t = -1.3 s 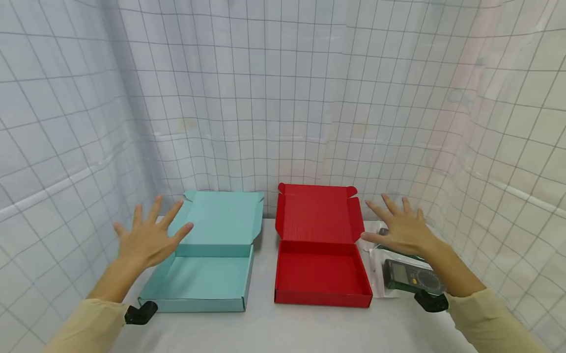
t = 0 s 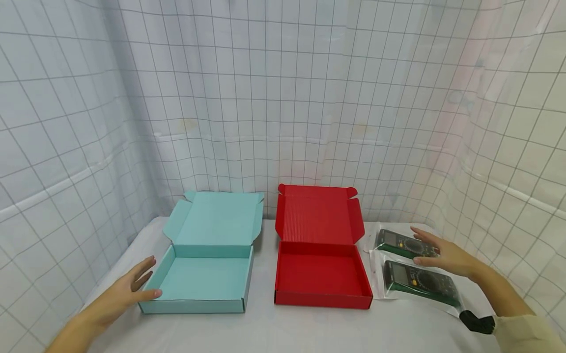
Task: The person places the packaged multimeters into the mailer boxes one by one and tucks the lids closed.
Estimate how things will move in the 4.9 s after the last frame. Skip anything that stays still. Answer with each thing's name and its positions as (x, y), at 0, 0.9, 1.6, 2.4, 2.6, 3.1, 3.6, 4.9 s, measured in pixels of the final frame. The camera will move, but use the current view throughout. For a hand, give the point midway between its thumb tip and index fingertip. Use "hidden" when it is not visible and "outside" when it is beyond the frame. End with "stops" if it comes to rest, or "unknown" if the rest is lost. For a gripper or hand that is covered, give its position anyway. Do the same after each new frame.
green multimeter in plastic bag: (419, 281) (419, 281) (421, 283) (421, 278) (423, 273) (421, 263) (417, 252) (379, 237)
right hand: (403, 243) (403, 267) (402, 279) (401, 275) (404, 271) (402, 260) (396, 248) (359, 236)

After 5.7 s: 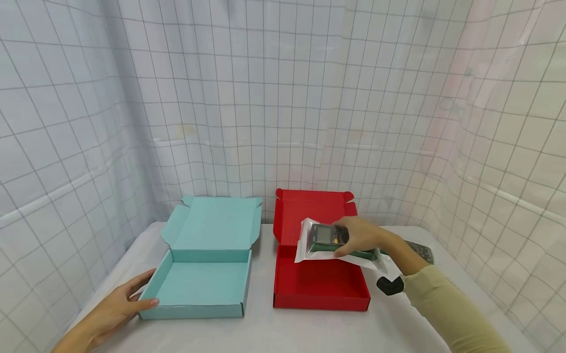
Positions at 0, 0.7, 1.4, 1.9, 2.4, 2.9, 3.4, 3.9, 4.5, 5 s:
green multimeter in plastic bag: (341, 243) (315, 245) (277, 249) (249, 252) (228, 260) (221, 262) (212, 265) (206, 268) stops
right hand: (322, 241) (297, 242) (261, 249) (234, 253) (215, 262) (207, 264) (199, 268) (194, 273) (192, 278) (195, 274)

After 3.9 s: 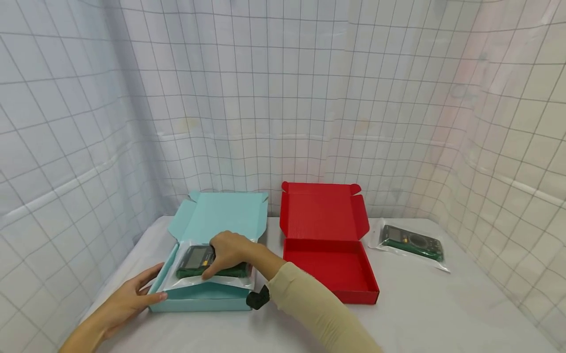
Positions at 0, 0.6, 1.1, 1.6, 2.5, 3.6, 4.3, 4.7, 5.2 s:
green multimeter in plastic bag: (212, 263) (210, 267) (212, 266) (208, 270) (210, 277) stops
left hand: (157, 276) (157, 277) (156, 278) (157, 278) (158, 277) (157, 278) (153, 255) (153, 233) (160, 218)
right hand: (200, 268) (198, 272) (202, 269) (196, 277) (194, 276) (209, 267) (220, 242) (227, 225) (237, 210)

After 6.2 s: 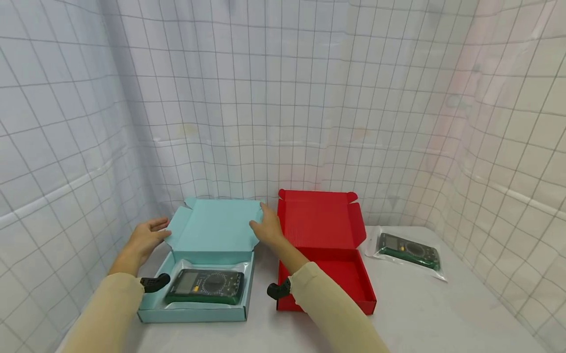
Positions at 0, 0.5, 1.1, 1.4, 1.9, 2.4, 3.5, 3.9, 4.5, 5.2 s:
left hand: (162, 224) (166, 226) (168, 226) (166, 226) (166, 227) (163, 229) (159, 241) (157, 241) (155, 242) (149, 241)
right hand: (245, 212) (245, 221) (243, 220) (243, 219) (242, 221) (241, 222) (237, 230) (236, 235) (237, 241) (236, 241)

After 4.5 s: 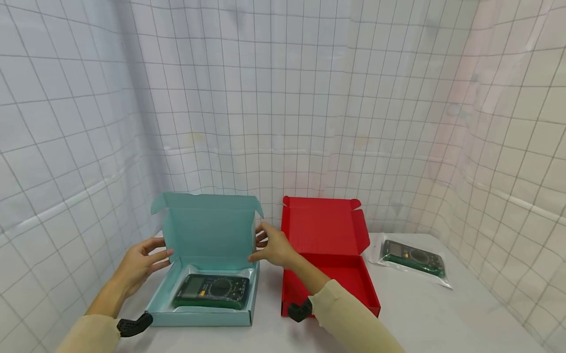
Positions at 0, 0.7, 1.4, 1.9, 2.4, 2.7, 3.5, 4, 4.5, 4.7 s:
light blue mailer box: (209, 260) (208, 264) (205, 272) (202, 278) (201, 280) (201, 283) (201, 288) stops
left hand: (164, 245) (159, 244) (154, 257) (152, 264) (152, 261) (150, 263) (144, 272) (135, 277) (134, 288) (134, 281)
right hand: (242, 245) (241, 245) (241, 256) (242, 262) (241, 260) (239, 262) (243, 265) (243, 260) (240, 272) (240, 277)

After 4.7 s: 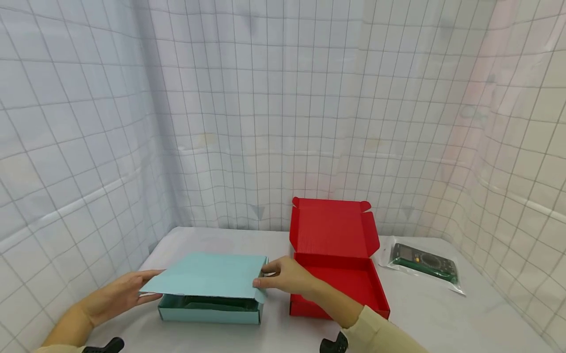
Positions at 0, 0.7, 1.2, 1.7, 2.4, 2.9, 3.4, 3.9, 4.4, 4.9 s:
left hand: (148, 275) (157, 281) (156, 285) (157, 287) (157, 291) (145, 308) (147, 309) (146, 310) (148, 308) (150, 308)
right hand: (248, 275) (248, 284) (249, 289) (245, 292) (237, 299) stops

